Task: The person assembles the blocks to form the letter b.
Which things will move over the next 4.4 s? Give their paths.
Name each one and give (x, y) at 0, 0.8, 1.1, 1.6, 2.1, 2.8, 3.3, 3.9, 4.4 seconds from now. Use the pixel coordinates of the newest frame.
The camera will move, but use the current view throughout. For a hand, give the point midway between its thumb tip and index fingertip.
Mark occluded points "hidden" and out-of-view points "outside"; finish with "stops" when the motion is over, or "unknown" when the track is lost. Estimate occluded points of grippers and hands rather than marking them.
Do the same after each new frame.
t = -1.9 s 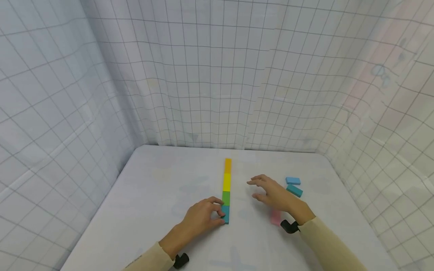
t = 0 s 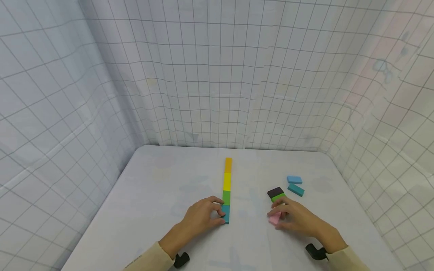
pink block: (275, 219) (269, 218) (268, 218) (262, 213) (256, 202) (249, 194) (246, 192) (243, 187) (241, 184)
right hand: (265, 221) (261, 218) (260, 218) (253, 213) (247, 204) (241, 195) (238, 193) (235, 188) (232, 185)

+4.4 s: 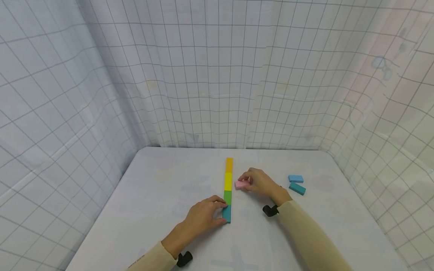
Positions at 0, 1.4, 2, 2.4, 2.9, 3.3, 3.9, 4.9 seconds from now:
right hand: (233, 185) (230, 184) (230, 184) (230, 184) (232, 184) (233, 184) (234, 185) (252, 187)

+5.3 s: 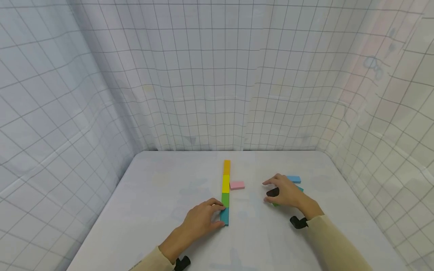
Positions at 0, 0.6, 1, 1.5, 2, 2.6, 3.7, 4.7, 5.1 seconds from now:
black block: (273, 192) (274, 192) (273, 192) (270, 191) (266, 189) (254, 184) stops
right hand: (256, 192) (260, 194) (259, 194) (257, 193) (252, 191) (243, 186) stops

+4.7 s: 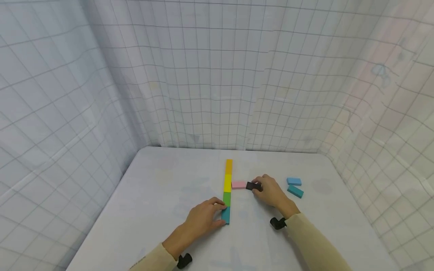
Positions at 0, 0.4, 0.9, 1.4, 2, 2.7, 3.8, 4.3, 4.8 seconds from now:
right hand: (245, 187) (246, 187) (246, 187) (246, 187) (251, 189) (262, 196) (268, 201) stops

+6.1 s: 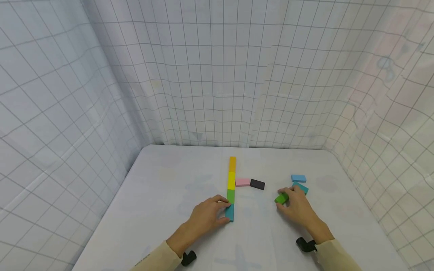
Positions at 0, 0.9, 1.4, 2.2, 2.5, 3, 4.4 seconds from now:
green block: (282, 198) (280, 198) (278, 198) (272, 199) (270, 199) stops
right hand: (271, 199) (269, 198) (268, 198) (263, 201) (261, 200) stops

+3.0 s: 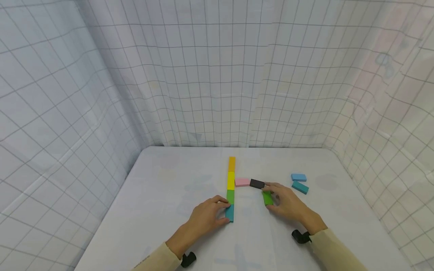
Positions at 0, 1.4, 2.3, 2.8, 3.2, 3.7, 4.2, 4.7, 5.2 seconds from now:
right hand: (258, 198) (258, 200) (259, 200) (259, 199) (260, 199) (264, 199) (271, 197) (280, 194) (286, 192)

